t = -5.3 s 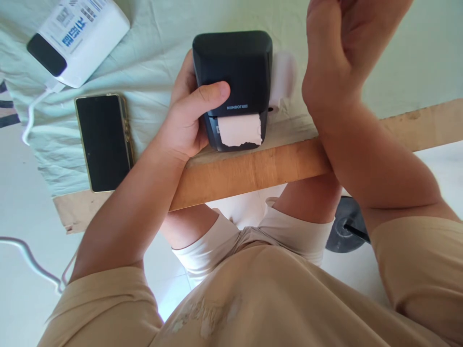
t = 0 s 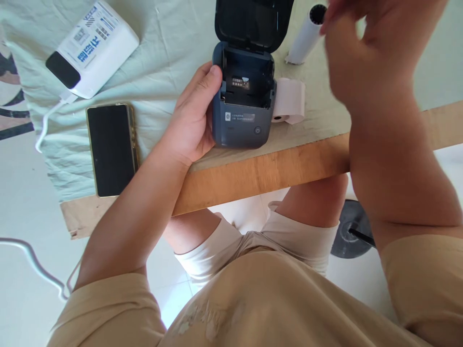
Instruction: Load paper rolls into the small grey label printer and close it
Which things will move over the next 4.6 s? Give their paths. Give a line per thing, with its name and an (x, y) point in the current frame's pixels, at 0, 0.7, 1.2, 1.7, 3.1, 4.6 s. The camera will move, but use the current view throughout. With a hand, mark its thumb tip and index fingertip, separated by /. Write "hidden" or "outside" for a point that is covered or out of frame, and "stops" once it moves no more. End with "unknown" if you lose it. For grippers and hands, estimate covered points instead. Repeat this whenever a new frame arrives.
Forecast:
white paper roll with narrow core: (289, 99) (295, 100) (297, 80) (327, 73) (298, 54) (259, 70)
right hand: (315, 42)/(304, 33) (282, 126)/(287, 74) (288, 108)/(284, 65) (320, 80)/(336, 59) (284, 64)/(281, 39) (255, 86)/(264, 82)

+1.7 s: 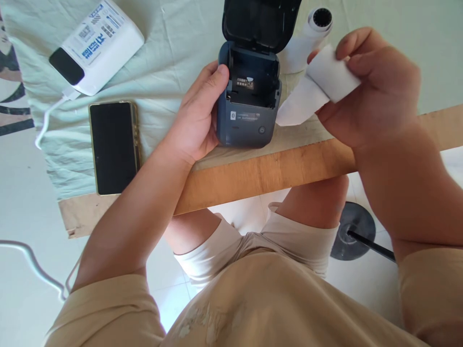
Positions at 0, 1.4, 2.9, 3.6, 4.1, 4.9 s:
white paper roll with narrow core: (332, 74) (306, 55) (265, 70) (264, 60) (251, 92) (253, 100)
left hand: (226, 62)/(243, 61) (225, 63)/(242, 64) (225, 61)/(239, 65) (228, 58)/(239, 72) (238, 63)/(242, 73) (250, 109)/(242, 67)
right hand: (325, 81)/(341, 61) (294, 64)/(290, 40) (261, 86)/(270, 82) (257, 87)/(268, 83) (250, 106)/(264, 106) (316, 20)/outside

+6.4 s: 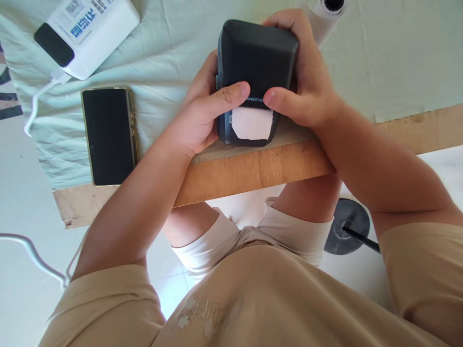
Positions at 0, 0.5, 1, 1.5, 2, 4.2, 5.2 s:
small grey label printer: (255, 83) (254, 83) (257, 72) (255, 75) (254, 76) (254, 80) (254, 81)
white paper roll with wide black core: (326, 16) (326, 16) (326, 16) (326, 16) (326, 16) (326, 16) (310, 29)
white paper roll with narrow core: (252, 123) (253, 122) (258, 114) (253, 114) (264, 77) (346, 16) hidden
left hand: (248, 64)/(247, 62) (249, 64)/(245, 59) (225, 32)/(252, 15) (215, 25)/(238, 19) (240, 43)/(249, 32) (243, 55)/(247, 50) (242, 55)/(243, 55)
right hand: (268, 106)/(253, 38) (264, 110)/(252, 38) (272, 89)/(265, 15) (272, 92)/(260, 21) outside outside (306, 54)/(288, 8)

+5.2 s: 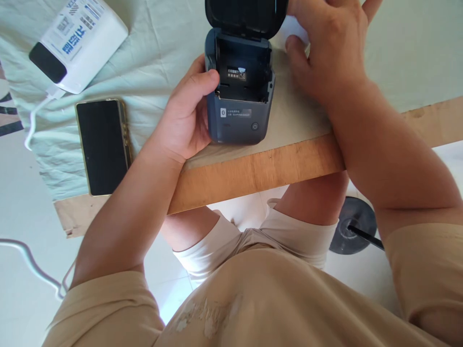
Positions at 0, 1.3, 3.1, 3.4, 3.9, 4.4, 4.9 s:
white paper roll with wide black core: (293, 32) (289, 76) hidden hidden (234, 87) (241, 90) (240, 106)
left hand: (225, 63)/(227, 62) (221, 59)/(230, 61) (219, 65)/(229, 60) (221, 62)/(229, 58) (224, 63)/(230, 61) (245, 107)/(227, 36) (242, 114)/(214, 29)
right hand: (296, 55)/(275, 10) (277, 103)/(278, 81) (286, 45)/outside (246, 83)/(257, 71) (241, 115)/(247, 107) (285, 21)/outside (264, 87)/(268, 69)

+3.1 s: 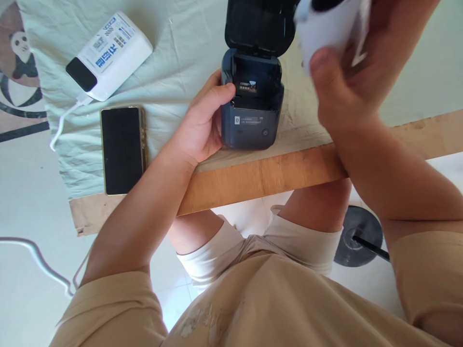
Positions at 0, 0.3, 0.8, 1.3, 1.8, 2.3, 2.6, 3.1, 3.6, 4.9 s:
white paper roll with wide black core: (328, 29) (261, 74) (255, 100) (260, 104) (256, 116) (252, 137) (253, 138) (254, 133) (242, 129) (258, 111)
left hand: (235, 79)/(243, 74) (237, 77)/(243, 73) (241, 77)/(244, 76) (258, 115)/(244, 55) (254, 121)/(231, 49) (251, 93)/(246, 79) (252, 98)/(251, 81) (224, 68)/(240, 65) (223, 84)/(221, 87) (242, 67)/(256, 96)
right hand: (296, 63)/(318, 3) (258, 94)/(269, 84) (253, 122)/(258, 115) (296, 45)/outside (274, 98)/(277, 82) (272, 114)/(255, 52) (269, 119)/(254, 60) (268, 107)/(252, 49) (267, 125)/(252, 50) (271, 95)/(259, 94)

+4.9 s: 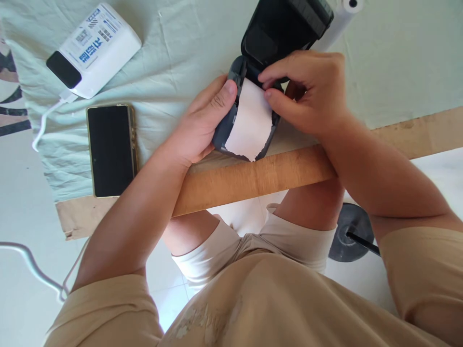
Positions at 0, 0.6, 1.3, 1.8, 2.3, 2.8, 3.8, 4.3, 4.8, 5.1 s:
small grey label printer: (250, 104) (251, 103) (239, 92) (240, 91) (241, 92) (243, 93) stops
white paper roll with wide black core: (252, 111) (263, 109) (319, 42) (290, 58) (288, 66) stops
white paper roll with narrow core: (339, 21) (339, 21) (339, 21) (339, 21) (334, 19) (335, 11) (335, 29) (364, 20) (276, 59) (258, 57)
left hand: (235, 65)/(251, 95) (240, 74)/(257, 87) (212, 58)/(237, 74) (212, 60)/(243, 71) (214, 62)/(244, 66) (213, 64)/(239, 74) (212, 70)/(243, 74) (224, 58)/(239, 72) (222, 62)/(239, 63) (228, 56)/(239, 53)
right hand: (266, 94)/(253, 92) (263, 121)/(269, 87) (289, 51)/(308, 44) (282, 91)/(280, 41) (336, 33)/outside (337, 27)/outside outside/(340, 9) (370, 8)/outside (255, 83)/(275, 65) (255, 82)/(264, 85)

